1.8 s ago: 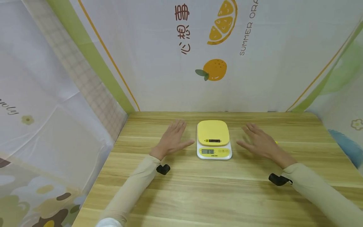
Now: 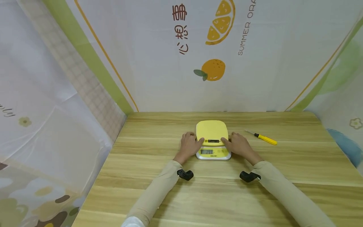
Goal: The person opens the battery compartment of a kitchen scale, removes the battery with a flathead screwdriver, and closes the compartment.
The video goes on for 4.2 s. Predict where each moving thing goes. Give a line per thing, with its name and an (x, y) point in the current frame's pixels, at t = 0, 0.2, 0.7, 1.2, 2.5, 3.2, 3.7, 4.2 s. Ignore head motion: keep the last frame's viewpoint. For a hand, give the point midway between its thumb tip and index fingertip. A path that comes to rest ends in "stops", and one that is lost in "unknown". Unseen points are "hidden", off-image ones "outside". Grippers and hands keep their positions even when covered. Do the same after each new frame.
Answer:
yellow and white kitchen scale: (213, 140) (213, 140) (213, 139) (212, 138) (214, 130) (216, 130) (217, 135) (214, 140)
left hand: (198, 142) (198, 142) (199, 139) (197, 134) (196, 131) (196, 134) (195, 138) (195, 138)
right hand: (224, 143) (223, 143) (224, 142) (224, 141) (227, 134) (228, 135) (231, 136) (230, 140)

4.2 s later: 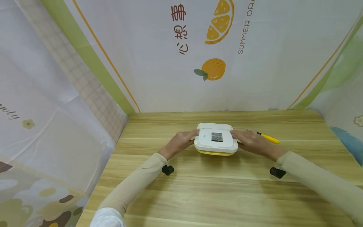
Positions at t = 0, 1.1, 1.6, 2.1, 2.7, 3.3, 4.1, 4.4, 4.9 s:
yellow and white kitchen scale: (216, 139) (215, 141) (215, 142) (215, 144) (215, 145) stops
small white battery cover: (207, 137) (206, 140) (207, 140) (207, 143) (207, 146) (207, 150) stops
left hand: (196, 138) (196, 140) (197, 141) (197, 143) (195, 144) (194, 145) (194, 125) (197, 126) (198, 128)
right hand: (231, 139) (230, 140) (230, 140) (231, 141) (231, 143) (230, 146) (235, 159) (232, 166) (228, 168)

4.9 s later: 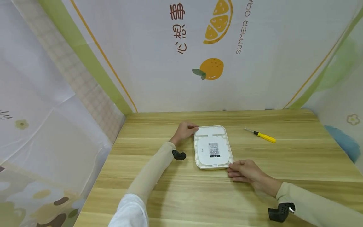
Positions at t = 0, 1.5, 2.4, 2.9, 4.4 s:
yellow and white kitchen scale: (213, 148) (212, 141) stops
small white battery cover: (205, 150) (215, 146) stops
left hand: (196, 128) (187, 145) stops
right hand: (226, 167) (233, 133) (225, 126) (215, 138) (216, 143)

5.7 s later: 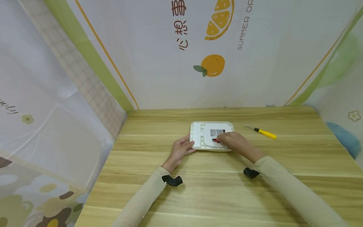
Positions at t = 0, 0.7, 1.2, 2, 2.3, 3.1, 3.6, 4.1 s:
small white battery cover: (218, 138) (236, 118) (264, 118) (266, 125) stops
right hand: (217, 141) (237, 115) (265, 116) (269, 125) (269, 124) (263, 129) (263, 134) (266, 131)

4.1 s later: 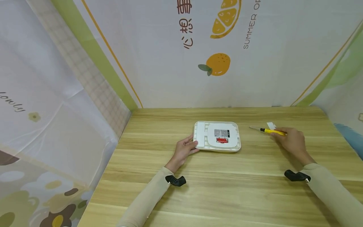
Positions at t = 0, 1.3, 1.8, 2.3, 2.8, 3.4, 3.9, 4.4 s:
yellow-handled flathead screwdriver: (268, 131) (260, 124) (248, 128) (243, 131) (239, 132) (240, 133) (243, 133) (246, 135)
right hand: (271, 132) (265, 118) (251, 123) (245, 127) (239, 128) (239, 129) (243, 129) (248, 131)

